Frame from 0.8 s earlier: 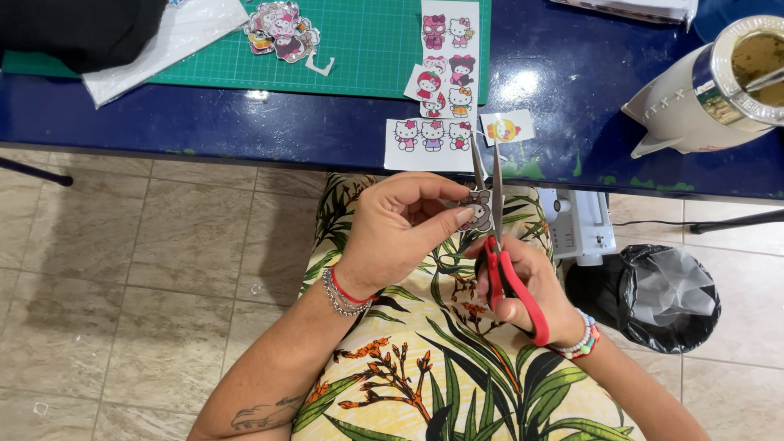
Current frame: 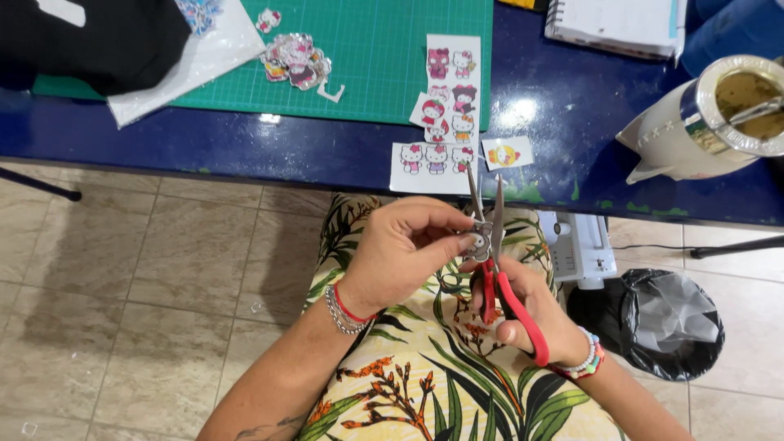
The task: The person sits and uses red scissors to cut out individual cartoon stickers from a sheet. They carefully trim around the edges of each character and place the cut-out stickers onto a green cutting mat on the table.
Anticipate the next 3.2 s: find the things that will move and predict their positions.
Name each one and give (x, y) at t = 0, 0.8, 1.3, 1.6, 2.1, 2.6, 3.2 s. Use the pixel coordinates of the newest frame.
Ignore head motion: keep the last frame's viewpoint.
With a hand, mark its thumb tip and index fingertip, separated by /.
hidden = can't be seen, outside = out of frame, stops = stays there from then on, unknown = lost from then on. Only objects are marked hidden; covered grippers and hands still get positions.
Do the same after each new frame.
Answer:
red-handled scissors: (492, 268) (494, 264) (501, 256) stops
small gray and white cartoon sticker: (479, 241) (480, 239) (493, 232) (488, 231) (488, 235) (489, 232) (479, 227)
left hand: (470, 240)/(472, 226) (474, 239)/(471, 228) (488, 237)/(481, 229) (480, 233)/(475, 226) (480, 237)/(474, 227) (487, 233)/(480, 222) (474, 221)/(465, 212)
right hand: (507, 332)/(464, 273) (507, 327)/(470, 274) (504, 313)/(473, 267) (501, 314)/(475, 266) (500, 317)/(479, 275) (500, 314)/(483, 278) (498, 317)/(476, 267)

